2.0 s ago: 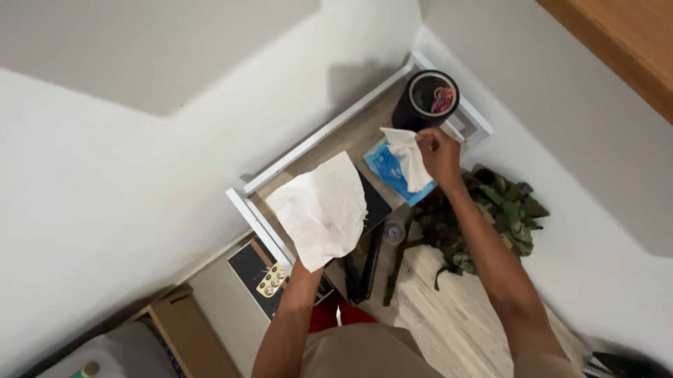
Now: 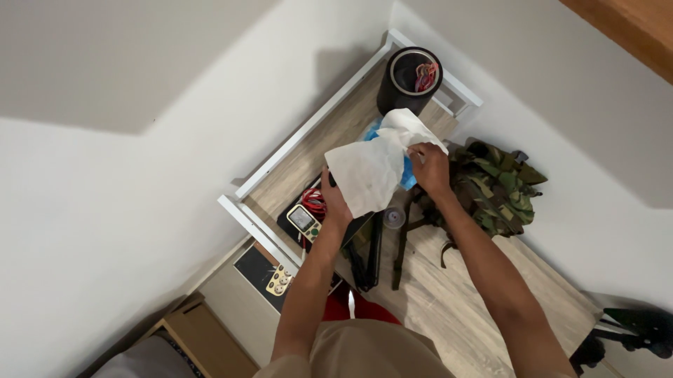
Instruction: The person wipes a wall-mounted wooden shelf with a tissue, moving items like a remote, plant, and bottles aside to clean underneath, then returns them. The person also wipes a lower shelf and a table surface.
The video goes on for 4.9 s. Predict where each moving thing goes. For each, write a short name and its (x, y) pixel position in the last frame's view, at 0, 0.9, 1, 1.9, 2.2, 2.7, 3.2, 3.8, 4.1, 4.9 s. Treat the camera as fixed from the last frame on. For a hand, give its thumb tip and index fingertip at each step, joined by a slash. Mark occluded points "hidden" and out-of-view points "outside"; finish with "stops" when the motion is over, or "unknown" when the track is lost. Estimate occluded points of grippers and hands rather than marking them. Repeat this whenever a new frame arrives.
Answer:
white tissue: (365, 176) (351, 201) stops
white tissue: (412, 130) (406, 138) (408, 139) (406, 154) (419, 158) (443, 136) (491, 170) (527, 102) (536, 119) (435, 147)
blue tissue pack: (395, 158) (399, 160) (399, 158) (392, 164) (388, 161) (394, 157) (409, 196) stops
left hand: (326, 164)/(357, 153) (396, 172)/(379, 152) (422, 176)/(402, 156) (384, 178)/(385, 171) (384, 181)/(385, 173) (417, 179)/(388, 147) (474, 141)/(471, 117) (522, 56)/(528, 46) (515, 62)/(521, 36) (406, 125)/(413, 120)
right hand: (410, 153)/(410, 149) (417, 137)/(417, 135) (417, 138)/(417, 136) (431, 170)/(433, 166) (455, 146)/(454, 144) (496, 111)/(492, 112) (574, 142)/(590, 130) (550, 93)/(557, 59) (565, 75)/(559, 54) (455, 127)/(463, 107)

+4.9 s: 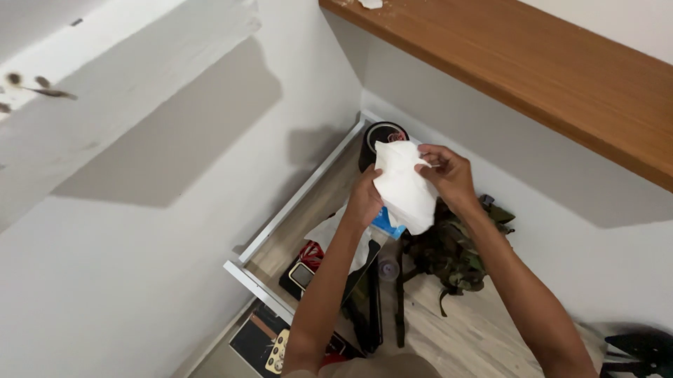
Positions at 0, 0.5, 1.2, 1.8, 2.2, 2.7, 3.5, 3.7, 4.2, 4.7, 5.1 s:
white tissue: (328, 233) (328, 233) (328, 233) (328, 233) (328, 233) (328, 233) (328, 233) (345, 238) (349, 175) (369, 82) (351, 63)
white tissue: (405, 186) (400, 196) (414, 194) (465, 198) (479, 200) (578, 94) (416, 186) (426, 196) (381, 153) (397, 74) (395, 70)
left hand: (379, 171)/(384, 167) (378, 184)/(376, 186) (403, 187)/(398, 190) (358, 195)/(351, 191) (342, 205)/(335, 200) (348, 214)/(332, 205) (331, 236)/(321, 231) (334, 223)/(328, 222) (319, 160)/(342, 147) (360, 84)/(372, 69) (343, 72)/(366, 57)
right hand: (417, 168)/(420, 152) (418, 178)/(416, 177) (425, 180)/(420, 178) (485, 193)/(484, 187) (485, 209)/(495, 186) (570, 132)/(596, 84) (430, 204)/(419, 179) (440, 207)/(428, 183) (368, 186)/(375, 160) (378, 113)/(377, 82) (379, 103)/(369, 74)

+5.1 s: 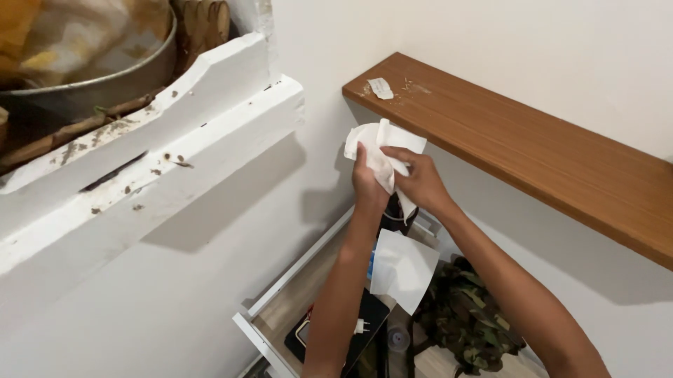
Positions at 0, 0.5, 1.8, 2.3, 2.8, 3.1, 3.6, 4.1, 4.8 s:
white tissue: (367, 147) (353, 142) (338, 84) (330, 84) (343, 91) (347, 91) (350, 90) (343, 94) (343, 95)
white tissue: (404, 147) (513, 43) (375, 80) (351, 96) (361, 94) (404, 74) (409, 86) (377, 94) (383, 90)
left hand: (358, 144)/(378, 132) (345, 139)/(360, 128) (348, 120)/(355, 104) (336, 122)/(347, 102) (338, 126)/(346, 110) (340, 127)/(347, 112) (342, 130)/(350, 111) (321, 135)/(338, 112) (326, 130)/(340, 108)
right hand: (390, 173)/(381, 149) (520, 100)/(513, 64) (390, 97)/(369, 89) (362, 113)/(345, 103) (378, 104)/(362, 91) (418, 83)/(403, 71) (414, 104)/(399, 93) (388, 101)/(376, 94) (392, 97)/(383, 86)

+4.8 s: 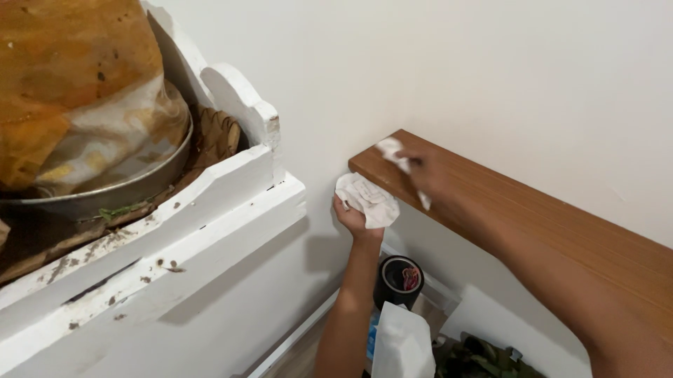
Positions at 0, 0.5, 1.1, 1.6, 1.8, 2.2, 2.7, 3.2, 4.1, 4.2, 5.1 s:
white tissue: (368, 201) (366, 202) (365, 196) (367, 200) (371, 204) (389, 214) (394, 230) (404, 227) (372, 211) (368, 208) (360, 197)
white tissue: (397, 156) (413, 135) (362, 153) (389, 151) (370, 158) (484, 188) (578, 217) (466, 166) (392, 179) (389, 178) (385, 150)
left hand: (337, 194)/(352, 173) (337, 195)/(352, 174) (335, 189)/(350, 169) (338, 192)/(352, 172) (344, 196)/(358, 175) (359, 204)/(375, 185) (366, 220)/(384, 200) (375, 216)/(392, 197) (351, 204)/(367, 186) (344, 200)/(360, 181) (329, 187)/(346, 171)
right hand: (407, 164)/(397, 153) (412, 156)/(401, 143) (374, 165)/(356, 162) (392, 173)/(379, 165) (384, 177)/(368, 171) (501, 193)/(484, 173) (551, 232)/(546, 210) (453, 185)/(442, 171) (392, 185)/(380, 180) (399, 174)/(383, 169) (384, 157)/(367, 152)

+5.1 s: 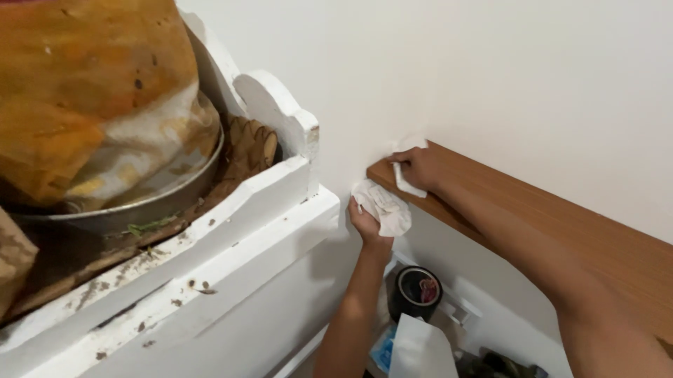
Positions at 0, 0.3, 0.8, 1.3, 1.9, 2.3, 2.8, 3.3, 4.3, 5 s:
white tissue: (383, 207) (367, 212) (375, 265) (421, 348) hidden hidden hidden hidden hidden hidden
white tissue: (408, 160) (383, 186) (393, 236) (449, 370) outside outside outside outside (621, 321) (528, 254)
left hand: (351, 196)/(368, 180) (346, 201)/(363, 182) (358, 251)/(380, 231) (419, 335)/(439, 317) outside outside outside outside (619, 372)/(626, 363) (472, 276)/(496, 268)
right hand: (407, 167)/(390, 162) (381, 186)/(369, 188) (386, 264)/(379, 248) outside outside outside outside outside (645, 346)/(628, 312) (527, 275)/(524, 252)

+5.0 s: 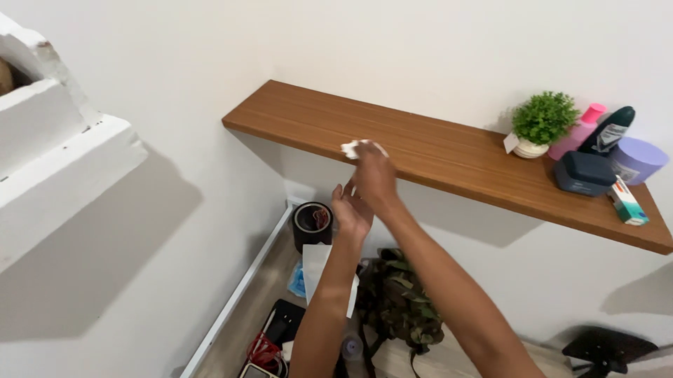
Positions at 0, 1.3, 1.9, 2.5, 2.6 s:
white tissue: (360, 148) (373, 111) (368, 97) (298, 110) (286, 105)
left hand: (339, 186)/(357, 174) (278, 169)/(297, 157) (273, 168)/(290, 156) (261, 174)/(275, 162) (258, 176)/(273, 164)
right hand: (363, 164)/(356, 147) (379, 112)/(376, 127) (357, 111)/(364, 115) (306, 118)/(299, 113) (297, 111)/(286, 106)

